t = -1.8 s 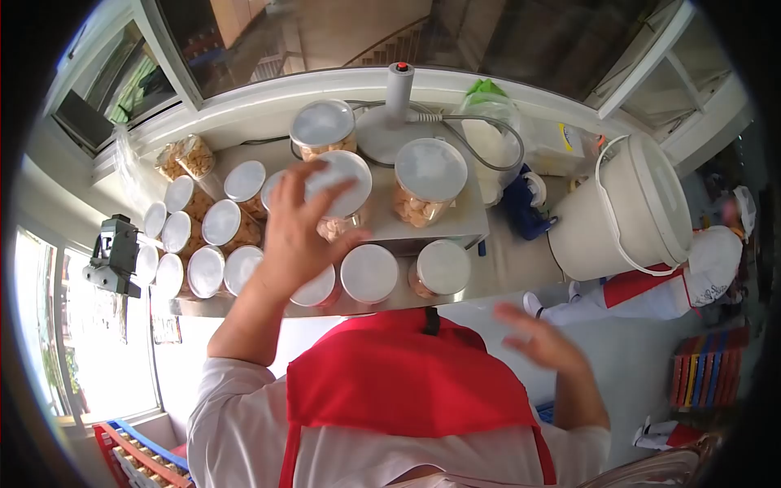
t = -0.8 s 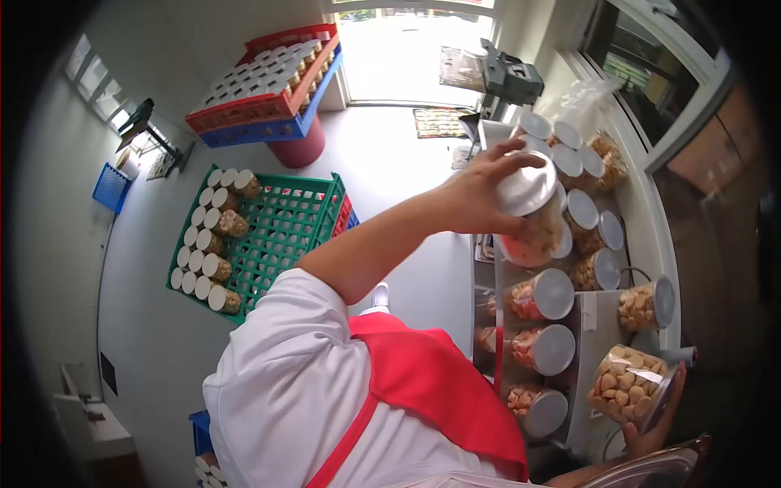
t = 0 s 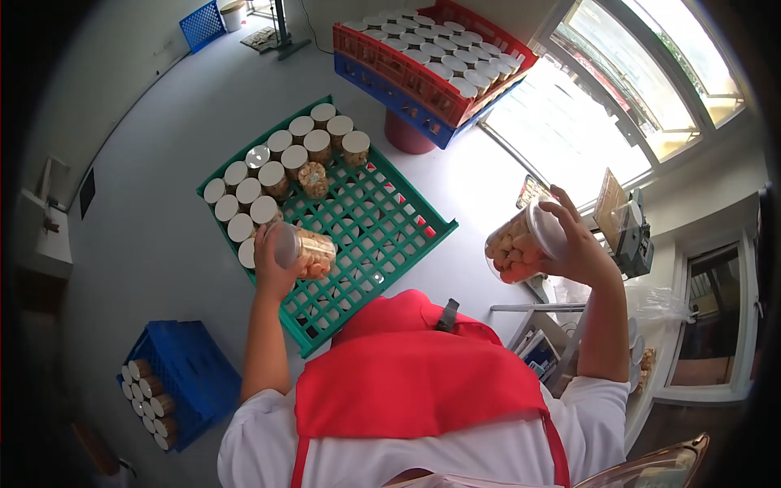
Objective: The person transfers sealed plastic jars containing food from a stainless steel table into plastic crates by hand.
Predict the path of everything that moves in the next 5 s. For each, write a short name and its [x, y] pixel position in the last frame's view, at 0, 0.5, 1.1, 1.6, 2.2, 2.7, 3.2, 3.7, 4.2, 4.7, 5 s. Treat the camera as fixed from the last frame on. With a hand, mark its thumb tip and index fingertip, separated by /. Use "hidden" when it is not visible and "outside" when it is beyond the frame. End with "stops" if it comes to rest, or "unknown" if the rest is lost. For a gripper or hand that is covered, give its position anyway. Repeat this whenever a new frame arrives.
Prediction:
clear lidded jar of biscuits: [300, 253] [354, 171] [453, 34] [457, 6] outside [426, 6] hidden hidden hidden hidden hidden
clear lidded jar of biscuits: [525, 244] [559, 112] [546, 49] [460, 4] [436, 18] stops
left hand: [301, 260]/[279, 226] [349, 181]/[322, 157] [459, 37]/[429, 21] [462, 12]/outside outside [434, 8]/outside outside [671, 94]/[674, 95] [702, 176]/[704, 178] [623, 364]/[633, 400] [600, 375]/[599, 410]
right hand: [541, 265]/[542, 208] [569, 127]/[564, 92] [551, 50]/[554, 40] [459, 5]/outside [459, 12]/[453, 7] [502, 13]/[498, 8] outside [577, 29]/[585, 32] [581, 200]/[599, 212] [583, 411]/[602, 429] [581, 404]/[590, 429]

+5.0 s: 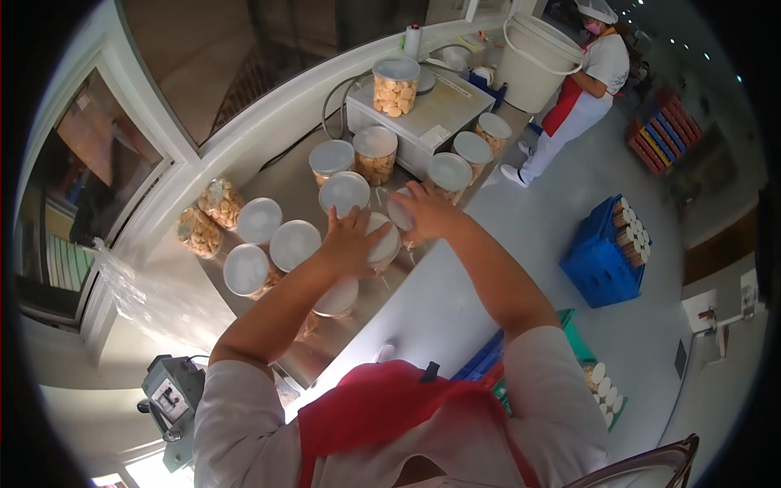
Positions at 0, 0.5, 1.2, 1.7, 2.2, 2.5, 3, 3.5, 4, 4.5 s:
clear lidded jar of biscuits: [378, 242] [383, 260] outside hidden outside stops
clear lidded jar of biscuits: [406, 213] [476, 319] hidden outside stops
clear lidded jar of biscuits: [304, 323] hidden hidden hidden hidden hidden hidden [292, 326] [299, 334] [445, 367]
clear lidded jar of biscuits: [336, 298] [336, 298] [336, 298] [336, 298] [336, 298] [336, 298] [336, 298] [336, 298] [337, 308] outside
left hand: [372, 278]/[387, 223] [386, 270]/[415, 227] outside unknown
right hand: [409, 245]/[392, 195] [482, 349]/[503, 302] unknown

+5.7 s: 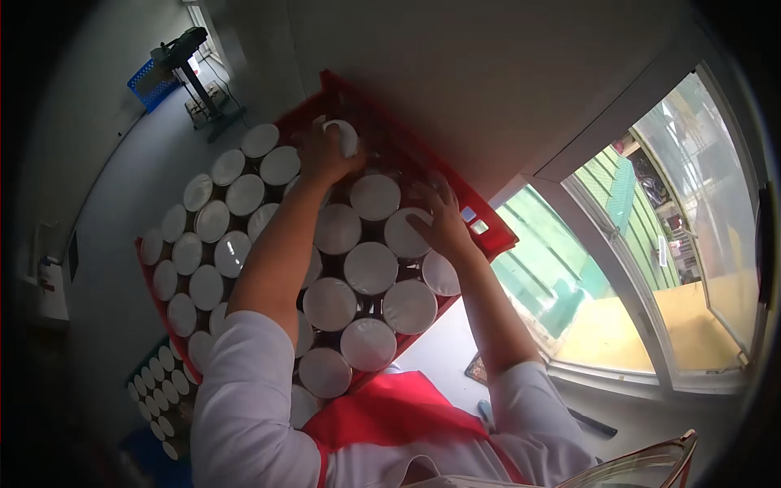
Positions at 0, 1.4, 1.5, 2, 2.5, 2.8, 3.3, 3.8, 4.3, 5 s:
clear lidded jar of biscuits: [340, 144] hidden hidden hidden hidden hidden [306, 194] stops
clear lidded jar of biscuits: outside outside outside outside outside outside [158, 465] [140, 282] [227, 313] [288, 91]
clear lidded jar of biscuits: outside outside outside outside outside outside [259, 112] [312, 139] stops
right hand: [411, 220]/[418, 185] outside outside outside outside outside [250, 128]/[266, 87] [308, 162]/[315, 127] [246, 335]/[209, 301] [283, 95]/[298, 65]

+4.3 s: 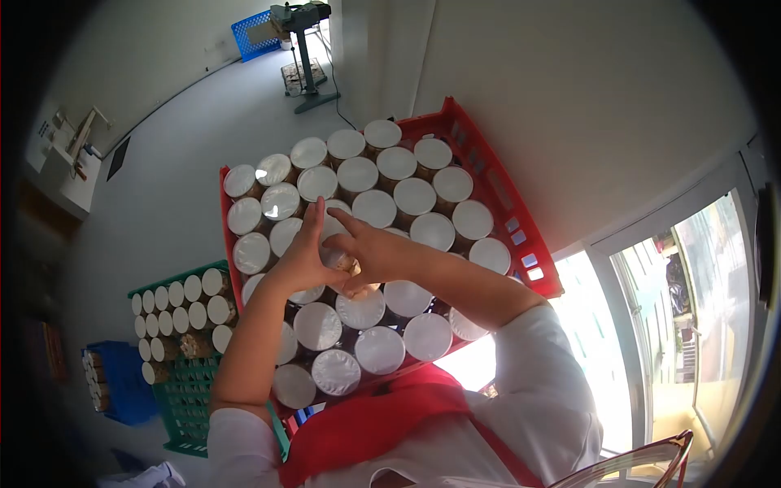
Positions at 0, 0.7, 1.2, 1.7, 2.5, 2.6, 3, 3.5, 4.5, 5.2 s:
clear lidded jar of biscuits: [347, 264] [432, 106] [413, 122] hidden hidden hidden hidden hidden hidden [418, 125]
clear lidded jar of biscuits: outside outside outside outside outside outside outside outside [159, 452] [473, 188]
clear lidded jar of biscuits: hidden hidden hidden hidden hidden hidden hidden outside [377, 217] [543, 268]
left hand: [346, 279]/[322, 196] [291, 273]/[247, 237] [246, 480]/[214, 484] outside outside outside outside outside [163, 476]/[135, 463] [469, 204]/[455, 149]
right hand: [354, 289]/[331, 248] [427, 107]/[446, 89] [407, 132]/[421, 116] [388, 108]/[394, 92] outside outside unknown

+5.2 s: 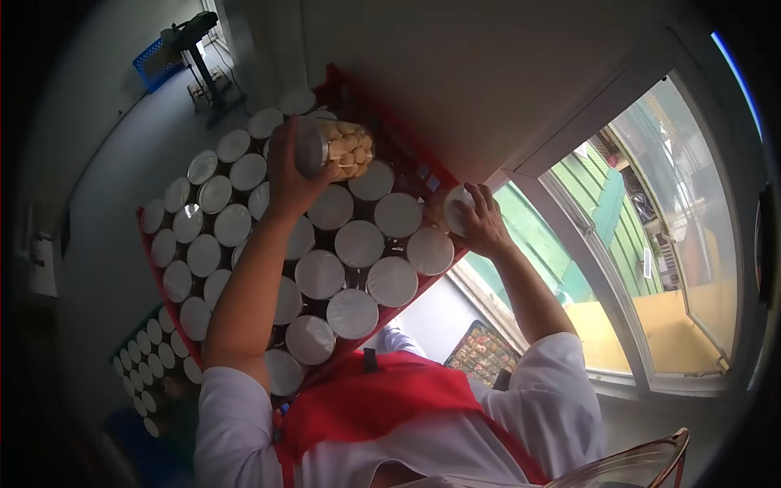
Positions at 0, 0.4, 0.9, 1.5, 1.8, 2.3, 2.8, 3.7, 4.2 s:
clear lidded jar of biscuits: [333, 149] [419, 153] [423, 172] hidden hidden hidden hidden hidden hidden
clear lidded jar of biscuits: outside outside outside outside outside outside outside [143, 450] [365, 127]
left hand: [332, 167]/[296, 117] [434, 170]/[417, 138] [430, 188]/[411, 160] outside outside outside outside outside outside
right hand: [455, 235]/[455, 202] [455, 236]/[445, 208] [448, 195]/[443, 176] [166, 400]/[148, 404] outside outside outside [163, 472]/[134, 459] [360, 134]/[392, 101]

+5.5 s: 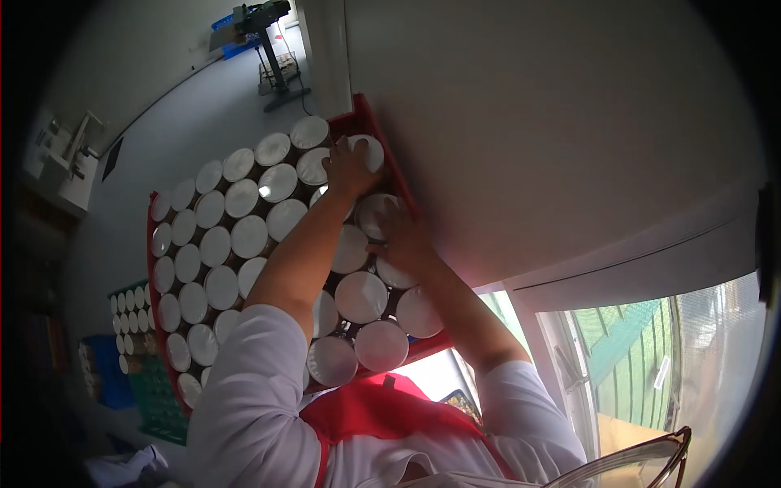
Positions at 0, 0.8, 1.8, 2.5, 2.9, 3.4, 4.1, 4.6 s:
clear lidded jar of biscuits: [362, 156] hidden hidden hidden hidden [201, 317] hidden hidden
clear lidded jar of biscuits: [379, 216] hidden hidden hidden hidden [230, 351] hidden hidden
clear lidded jar of biscuits: outside outside outside outside outside outside [128, 365] [125, 422]
clear lidded jar of biscuits: hidden hidden hidden outside [143, 479] [132, 241] [344, 121] [359, 133]
left hand: [383, 170]/[360, 143] [146, 422]/[129, 419] unknown
right hand: [372, 246]/[379, 211] [150, 251]/[146, 232] unknown

